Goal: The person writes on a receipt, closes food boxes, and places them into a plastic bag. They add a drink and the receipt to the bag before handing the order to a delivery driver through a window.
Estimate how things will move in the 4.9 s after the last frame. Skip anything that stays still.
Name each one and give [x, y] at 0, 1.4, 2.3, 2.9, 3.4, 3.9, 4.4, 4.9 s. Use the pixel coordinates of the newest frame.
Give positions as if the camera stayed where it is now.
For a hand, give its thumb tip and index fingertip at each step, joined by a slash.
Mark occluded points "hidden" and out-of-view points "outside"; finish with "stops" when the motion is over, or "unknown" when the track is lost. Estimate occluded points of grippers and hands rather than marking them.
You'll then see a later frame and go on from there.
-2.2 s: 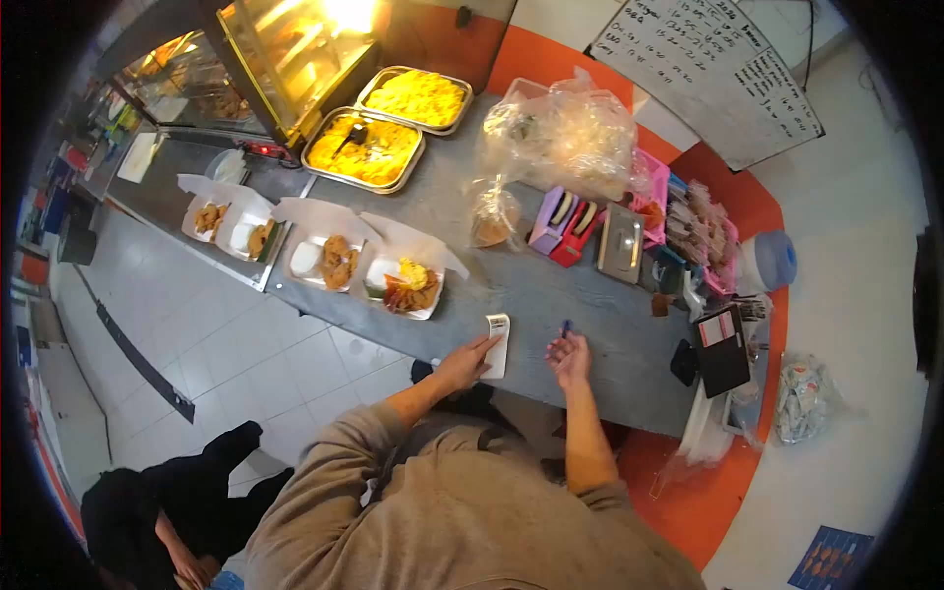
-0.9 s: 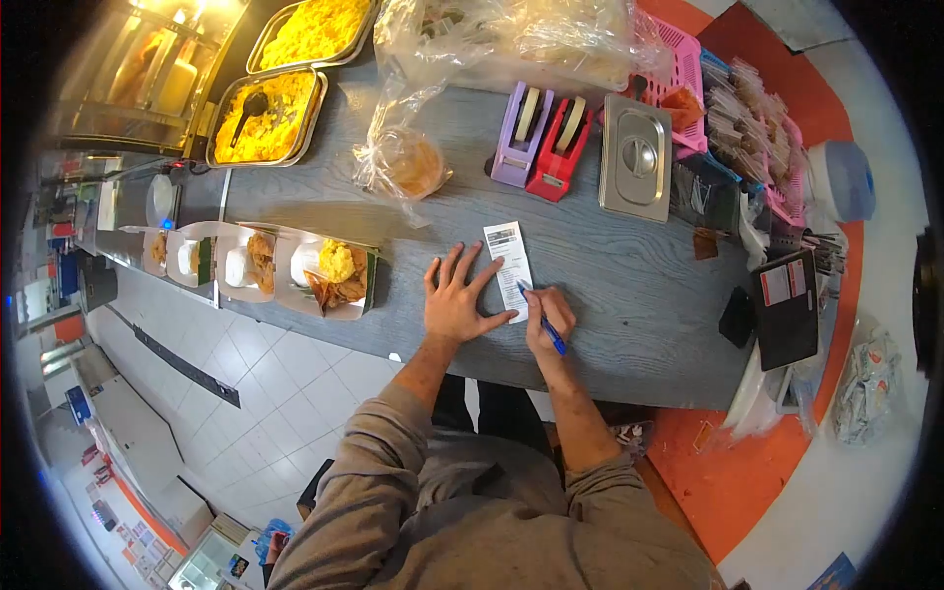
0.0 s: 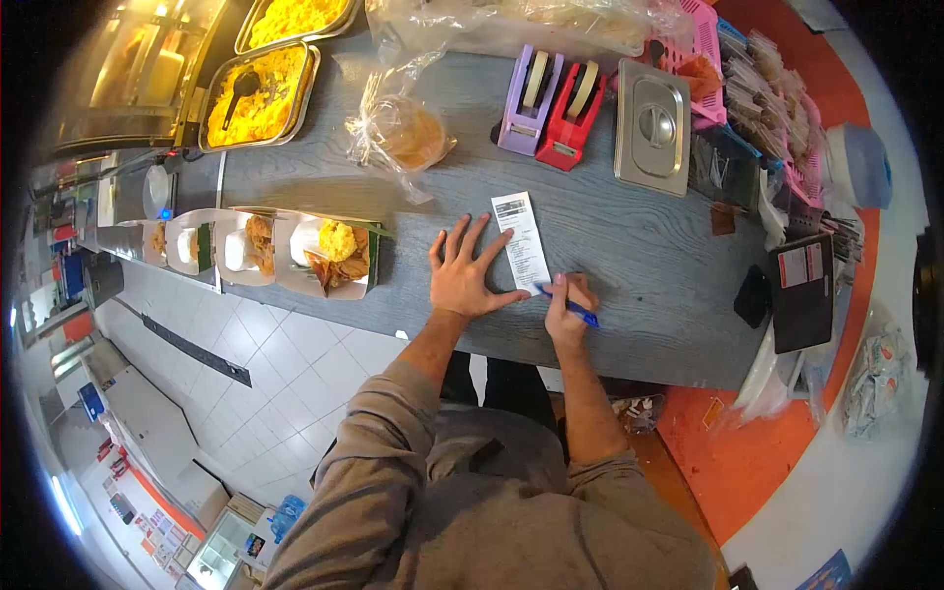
blue pen: [569, 305] [518, 220] stops
food box with chicken, rice and egg: [330, 252] [393, 267] [398, 284] [396, 288] [392, 292] [404, 289] [380, 314] [384, 313]
right hand: [563, 276]/[553, 286] [409, 303]/[423, 270] [446, 263]/[456, 254] [445, 274]/[463, 256] [445, 277]/[463, 263] [462, 279]/[472, 262] [433, 338]/[413, 293] [463, 328]/[442, 305]

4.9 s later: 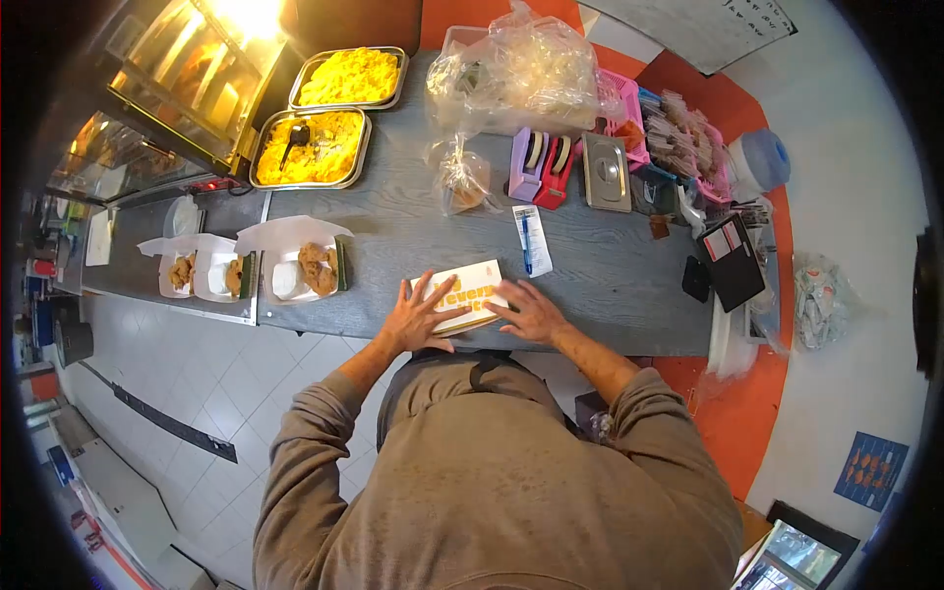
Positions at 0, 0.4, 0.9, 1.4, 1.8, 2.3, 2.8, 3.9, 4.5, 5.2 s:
blue pen: [527, 245] [527, 245] [527, 245] [527, 245] [523, 242] [491, 259] [474, 274] [337, 222] [370, 294] [408, 262]
food box with chicken, rice and egg: [460, 298] [467, 290] [464, 280] [466, 280] [482, 270] [479, 277] [485, 274] [497, 253] stops
food box with rice and fried chicken: [302, 270] [302, 270] [302, 270] [302, 270] [302, 270] [302, 270] [302, 270] [310, 271] [348, 276] [356, 281]
left hand: [447, 337]/[469, 310] [464, 323]/[470, 292] [463, 313]/[460, 274] [464, 314]/[458, 278] [484, 306]/[470, 263] [474, 323]/[426, 269] [469, 321]/[434, 275] [267, 292]/[262, 287] [312, 275]/[296, 266] [301, 286]/[309, 285]
right hand: [508, 313]/[494, 295] [554, 176]/[555, 184] [548, 216]/[548, 221] [487, 302]/[499, 298] [523, 236]/[528, 228] [471, 251]/[459, 261] [443, 269]/[450, 282] [309, 220]/[311, 205] [350, 281]/[350, 264] [382, 257]/[387, 254]

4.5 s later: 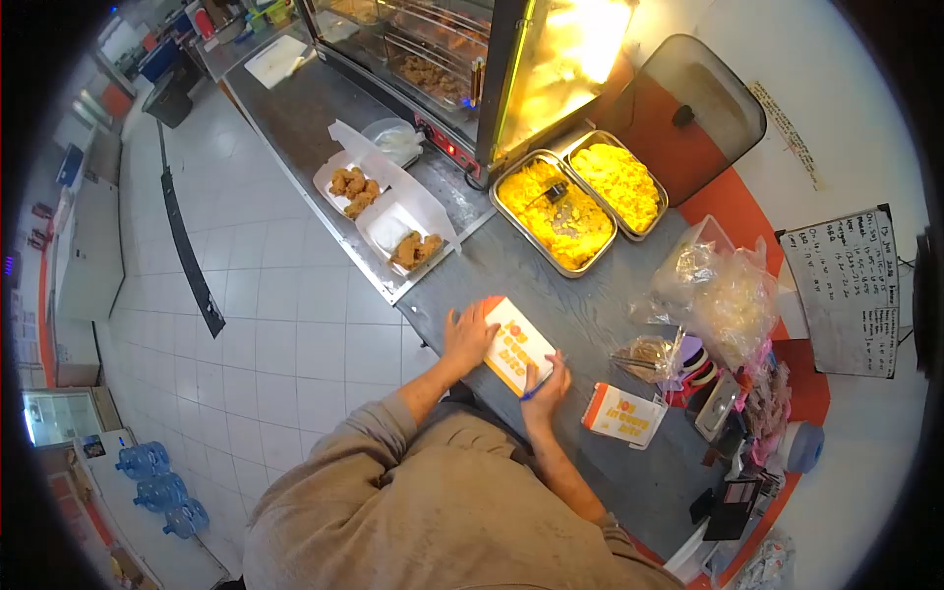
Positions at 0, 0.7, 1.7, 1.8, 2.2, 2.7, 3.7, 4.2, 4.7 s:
blue pen: [537, 386] [571, 379] [548, 400] [545, 398] [548, 395] [543, 416] [621, 461] [647, 475] [647, 475]
food box with rice and fried chicken: [515, 347] [515, 353] [511, 361] [511, 360] [522, 362] [520, 360] [539, 385] [598, 401] [637, 433]
left hand: [498, 327]/[485, 304] [488, 333]/[485, 330] [480, 345]/[480, 324] [483, 347]/[484, 324] [484, 371]/[527, 345] [490, 386]/[519, 373] [520, 419]/[544, 396] [575, 440]/[602, 415] [616, 464]/[639, 435]
right hand: [533, 366]/[545, 355] [560, 362]/[562, 361] [551, 379]/[552, 374] [550, 380]/[550, 376] [546, 383]/[554, 365] [540, 408]/[541, 392] [688, 396]/[685, 396] [664, 432]/[657, 434] [624, 465]/[624, 469]

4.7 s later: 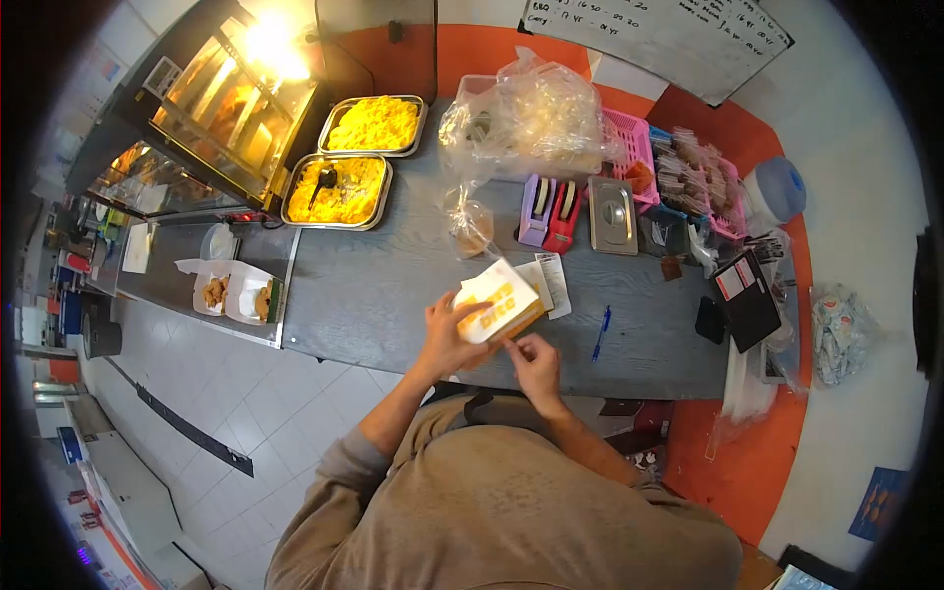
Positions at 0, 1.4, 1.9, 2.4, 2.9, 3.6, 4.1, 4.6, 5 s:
food box with rice and fried chicken: [255, 298] [252, 299] [303, 291] [339, 303] [331, 299] [339, 306] [327, 299] [360, 302] [394, 319]
left hand: [488, 348]/[487, 304] [259, 318]/[267, 330] [270, 300]/[276, 305] [308, 306]/[308, 301] [287, 298]/[298, 305] [306, 314]/[306, 304] [312, 332]/[324, 304] [355, 338]/[357, 308] [396, 353]/[392, 325]
right hand: [506, 343]/[517, 347] [241, 274]/[237, 257] [322, 309]/[303, 292] [357, 287]/[369, 282] [353, 273]/[360, 276] [362, 293]/[368, 288] [353, 315]/[340, 302] [515, 256]/[521, 250] [561, 225]/[561, 231]

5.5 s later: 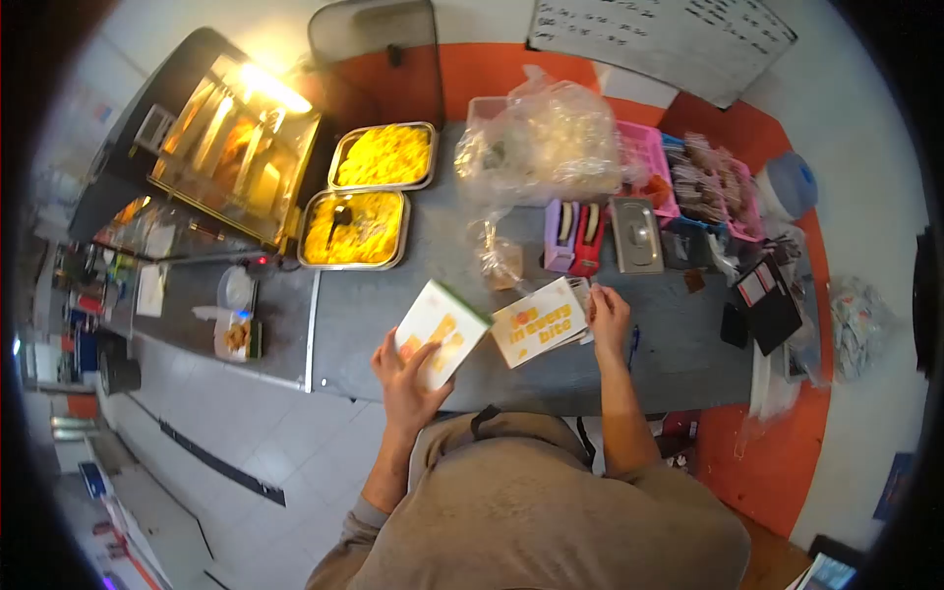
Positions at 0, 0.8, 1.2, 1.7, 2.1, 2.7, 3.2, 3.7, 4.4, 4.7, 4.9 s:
white paper receipt: [584, 307] [584, 307] [584, 307] [583, 305] [543, 343] [509, 365] stops
food box with chicken, rice and egg: [543, 329] [533, 333] [527, 336] [498, 363] [517, 356] stops
food box with rice and fried chicken: [538, 320] [538, 320] [532, 332] [501, 362] [512, 358] stops
food box with rice and fried chicken: [438, 335] [553, 322] [534, 327] [500, 361] stops
left hand: [445, 384]/[435, 347] [550, 372]/[546, 319] [518, 316]/[519, 325] [487, 372]/[486, 353] [473, 362]/[458, 334] [514, 393]/[510, 359] [509, 390]/[508, 357] [510, 392]/[507, 359] [511, 394]/[507, 360] [510, 404]/[505, 370] [508, 408]/[504, 370]
right hand: [589, 292]/[585, 297] [560, 359]/[567, 351] [573, 336]/[559, 330] [585, 308]/[597, 304] [552, 337]/[553, 330] [585, 249]/[585, 252] [584, 279]/[582, 284] [505, 321]/[506, 303] [581, 269]/[591, 262] [588, 249]/[586, 251] [587, 267]/[587, 267]

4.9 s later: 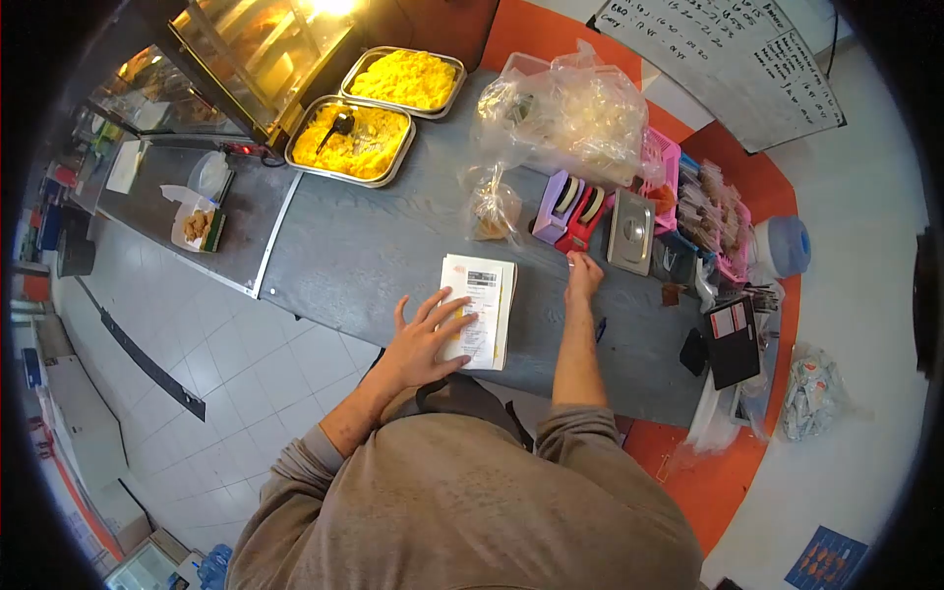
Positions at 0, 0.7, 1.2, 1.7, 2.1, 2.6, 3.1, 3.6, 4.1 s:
food box with fried chicken pieces: [195, 224] [195, 224] [195, 224] [195, 224] [195, 224] [196, 225] [220, 240] [209, 239] [203, 237]
left hand: [467, 361]/[473, 318] [465, 368]/[472, 320] outside [88, 512]/[83, 486] [57, 427]/[52, 406] [136, 235]/[140, 224] [181, 229]/[186, 218] [169, 217]/[179, 221] [164, 209]/[168, 216]
right hand: [575, 246]/[574, 246] [483, 369]/[481, 379] [402, 401]/[416, 397] [232, 387]/[238, 380] [174, 221]/[168, 196] [191, 271]/[181, 238] [207, 227]/[221, 222] [199, 220]/[212, 221] [196, 217]/[211, 222]

